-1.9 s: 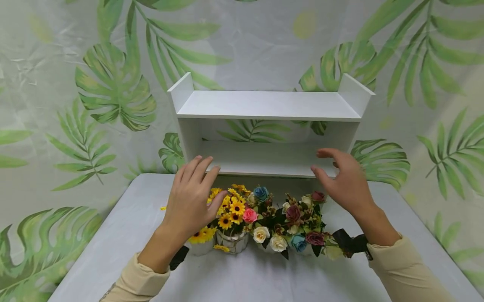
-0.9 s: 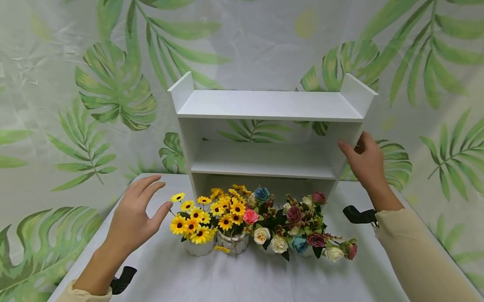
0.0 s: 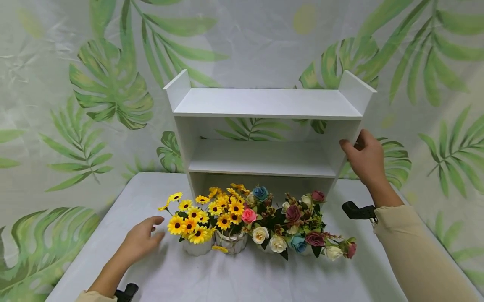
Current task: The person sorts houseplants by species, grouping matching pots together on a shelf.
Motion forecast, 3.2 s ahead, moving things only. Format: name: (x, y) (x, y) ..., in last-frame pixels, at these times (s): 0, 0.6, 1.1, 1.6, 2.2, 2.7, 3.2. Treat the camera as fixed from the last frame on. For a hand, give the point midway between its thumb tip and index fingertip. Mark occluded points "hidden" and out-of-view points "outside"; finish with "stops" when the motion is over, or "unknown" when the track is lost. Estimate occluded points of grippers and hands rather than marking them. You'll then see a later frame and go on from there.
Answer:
sunflowers in white ribbed pot: (194, 226) (193, 227) (193, 227) (183, 220) (151, 176) (132, 123) hidden
left hand: (169, 222) (201, 229) (205, 231) (193, 223) (164, 182) (152, 130) unknown

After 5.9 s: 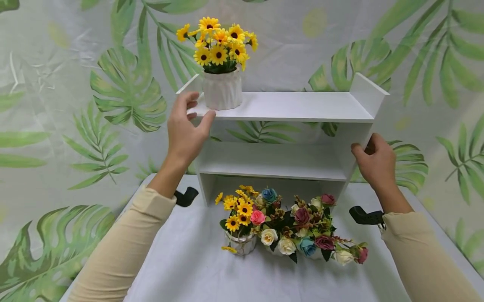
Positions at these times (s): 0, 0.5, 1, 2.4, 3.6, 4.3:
sunflowers in white pot with twine bow: (239, 222) (239, 222) (239, 222) (239, 222) (227, 122) (267, 71)
left hand: (211, 105) (210, 193) (231, 227) (245, 225) (235, 132) (276, 83)

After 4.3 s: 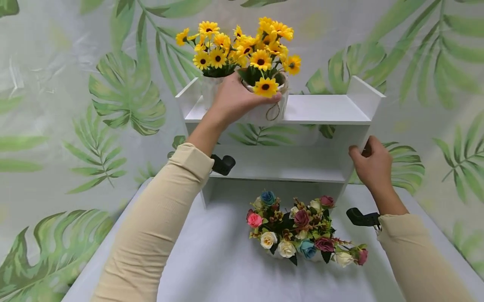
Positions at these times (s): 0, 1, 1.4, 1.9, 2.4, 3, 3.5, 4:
sunflowers in white pot with twine bow: (265, 74) (280, 72) stops
left hand: (275, 86) (277, 79) (276, 79) (257, 137) (245, 226) (274, 230) unknown

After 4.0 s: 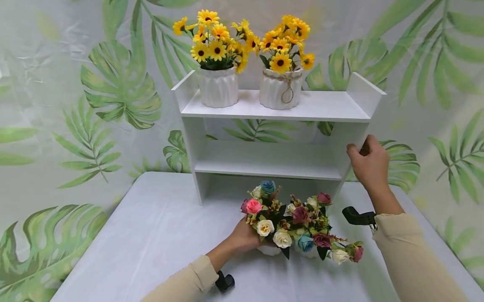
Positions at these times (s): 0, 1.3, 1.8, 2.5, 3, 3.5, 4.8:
pink, blue and cream roses in white pot: (271, 218) (221, 152) (225, 139) (224, 138) stops
left hand: (272, 226) (232, 160) (237, 141) (226, 138) (227, 141) (226, 142) (293, 232)

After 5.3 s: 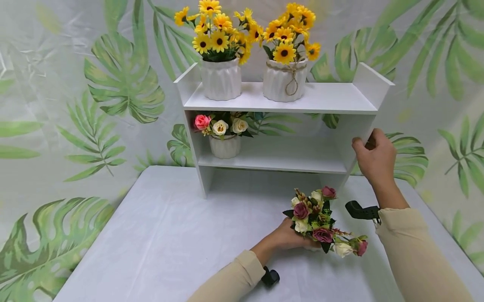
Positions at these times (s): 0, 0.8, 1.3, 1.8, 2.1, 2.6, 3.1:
mauve and cream roses in white pot: (314, 221) (314, 221) (304, 212) (281, 175) (287, 158) (291, 140) hidden
left hand: (322, 228) (321, 227) (311, 215) (289, 182) (292, 165) (294, 141) unknown

